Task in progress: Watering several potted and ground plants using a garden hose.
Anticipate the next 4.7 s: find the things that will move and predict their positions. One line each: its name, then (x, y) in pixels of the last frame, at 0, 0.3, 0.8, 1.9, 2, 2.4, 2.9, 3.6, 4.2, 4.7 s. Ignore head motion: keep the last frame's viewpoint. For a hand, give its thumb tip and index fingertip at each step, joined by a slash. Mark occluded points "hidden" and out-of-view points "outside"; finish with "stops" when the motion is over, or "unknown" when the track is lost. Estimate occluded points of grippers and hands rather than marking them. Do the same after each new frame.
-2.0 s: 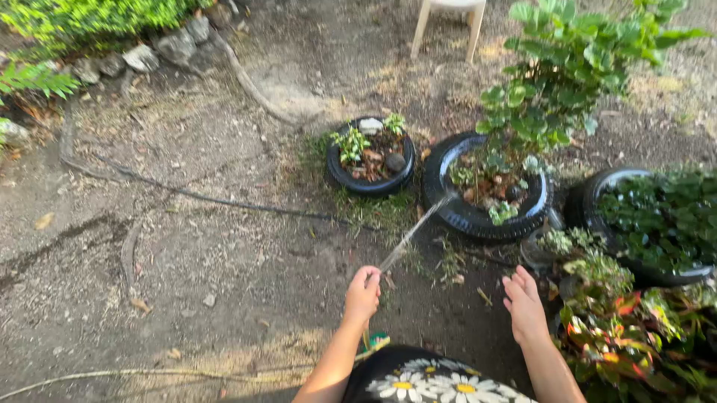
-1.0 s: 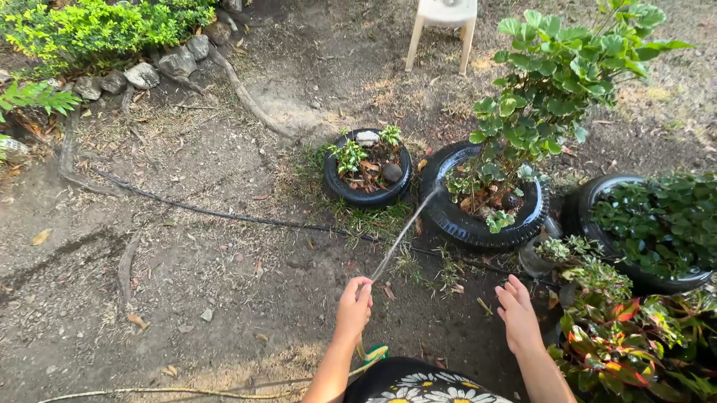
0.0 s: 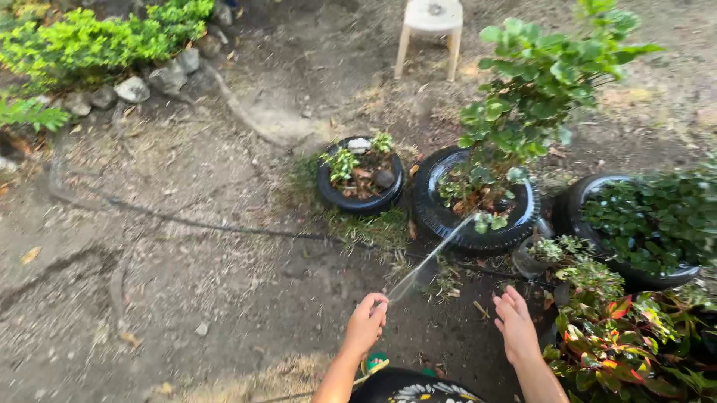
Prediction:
yellow garden hose: (371, 371) (376, 372) (373, 379) (410, 385) (405, 385) (372, 391) (339, 363) (292, 310) (293, 281) (304, 232)
left hand: (385, 306)/(388, 305) (387, 309)/(389, 306) (394, 315)/(396, 313) (435, 327)/(437, 323) (427, 327)/(429, 323) (345, 328)/(345, 324) (315, 298)/(316, 295) (275, 258)/(278, 256) (286, 235)/(289, 227) (302, 193)/(305, 185)
right hand: (499, 299)/(508, 287) (500, 303)/(510, 291) (501, 302)/(508, 289) (529, 311)/(534, 295) (529, 311)/(532, 296) (502, 303)/(503, 287) (471, 283)/(477, 267) (390, 245)/(402, 229) (397, 241)/(411, 227) (422, 229)/(437, 215)

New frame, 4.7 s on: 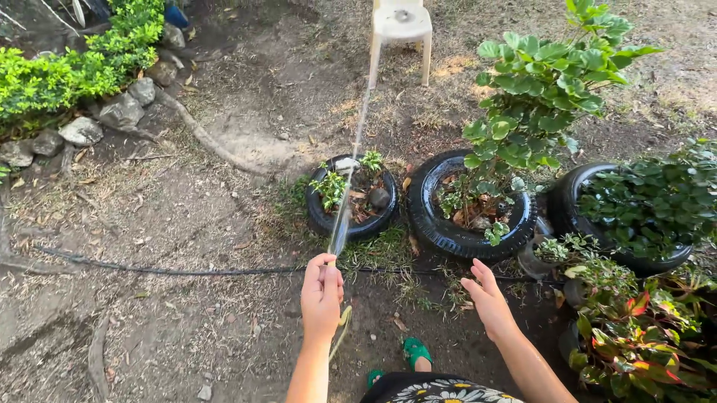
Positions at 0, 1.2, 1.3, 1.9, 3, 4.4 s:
yellow garden hose: (345, 319) (365, 315) (365, 315) (361, 318) (352, 325) (341, 377)
left hand: (334, 270)/(334, 259) (351, 262)/(351, 252) (351, 261)/(351, 251) (341, 263)/(342, 251) (335, 273)/(336, 262) (315, 309)/(317, 305)
right hand: (465, 280)/(475, 260) (483, 275)/(491, 256) (484, 276)/(492, 257) (482, 271)/(490, 252) (467, 270)/(474, 249) (449, 269)/(453, 248)

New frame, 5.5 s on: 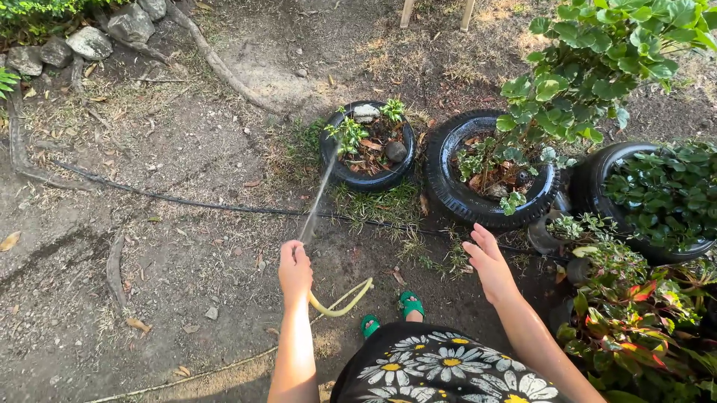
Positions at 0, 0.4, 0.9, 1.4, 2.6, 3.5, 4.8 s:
yellow garden hose: (328, 312) (330, 308) (341, 295) (343, 296) (187, 253) outside outside
left hand: (301, 248)/(304, 245) (307, 243)/(311, 241) (326, 232)/(327, 228) (327, 235)/(328, 234) (109, 244)/(111, 241) outside outside
right hand: (468, 245)/(475, 224) (478, 246)/(484, 228) (484, 255)/(483, 241) (457, 248)/(454, 236) (211, 252)/(195, 226) (8, 188)/outside outside

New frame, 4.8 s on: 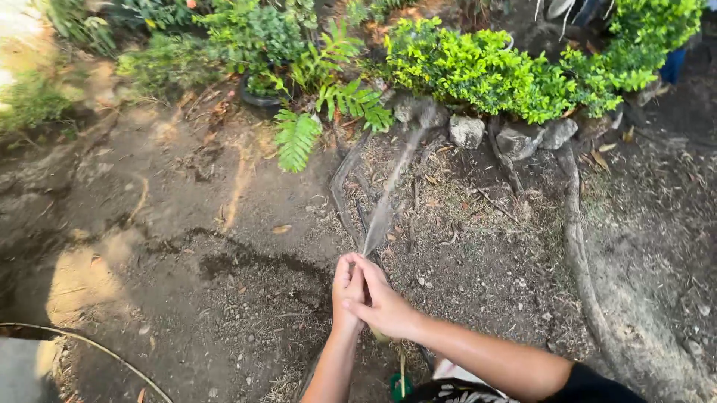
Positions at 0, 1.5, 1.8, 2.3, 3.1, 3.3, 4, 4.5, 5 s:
yellow garden hose: (381, 336) (297, 168) (254, 170) (191, 154) (120, 72) (123, 84) (87, 100) (62, 89) (29, 97)
left hand: (360, 262)/(365, 257) (280, 133)/(279, 131) (247, 142)/(245, 137) (182, 132)/(183, 129) (122, 43)/(124, 44) (127, 58)/(130, 59) (86, 90)/(88, 89) (67, 78)/(67, 76) (37, 85)/(38, 84)
right hand: (347, 303)/(356, 254) (278, 142)/(271, 127) (239, 150)/(233, 135) (169, 137)/(164, 120) (110, 49)/(113, 32) (115, 64)/(121, 51) (68, 85)/(70, 77) (44, 71)/(48, 66) (14, 77)/(18, 74)

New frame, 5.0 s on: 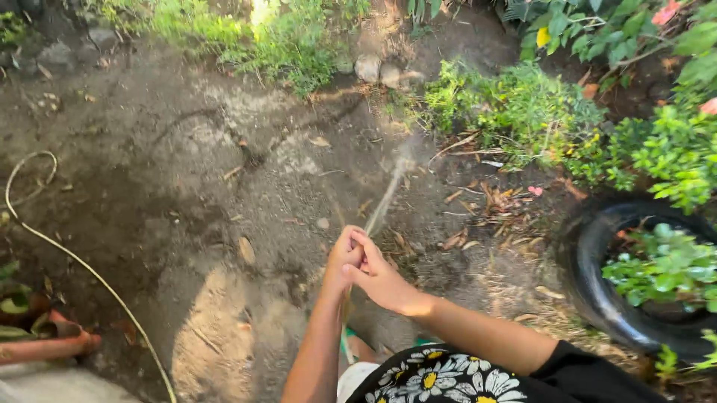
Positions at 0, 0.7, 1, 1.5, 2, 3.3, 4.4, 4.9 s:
yellow garden hose: (345, 319) (264, 235) (236, 189) (181, 152) (83, 109) outside outside outside
left hand: (364, 241)/(364, 236) (253, 172)/(253, 173) (228, 136)/(229, 138) (166, 107)/(166, 107) (59, 70)/(62, 71) outside outside outside
right hand: (348, 267)/(354, 233) (239, 192)/(253, 164) (210, 144)/(219, 127) (152, 110)/(160, 93) (53, 81)/(66, 66) outside outside outside

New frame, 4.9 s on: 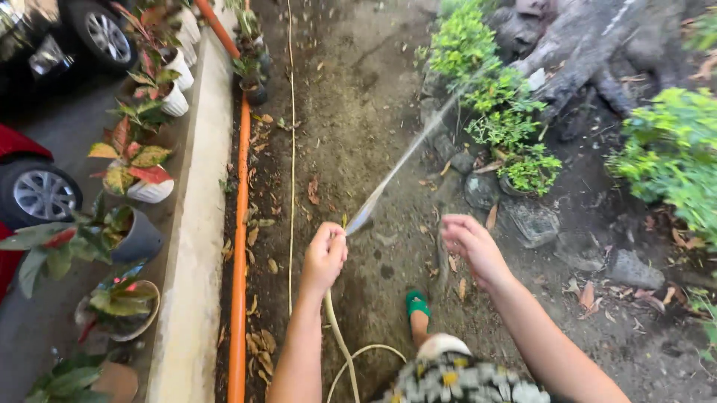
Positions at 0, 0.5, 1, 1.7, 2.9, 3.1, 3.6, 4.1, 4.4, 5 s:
yellow garden hose: (335, 327) (310, 176) (266, 47) outside outside outside outside outside outside outside
left hand: (343, 240)/(343, 240) (320, 126)/(320, 126) (273, 4)/(272, 4) outside outside outside outside outside outside outside
right hand: (452, 225)/(444, 219) (399, 100)/(395, 99) (364, 23)/(363, 25) outside outside outside outside outside outside outside

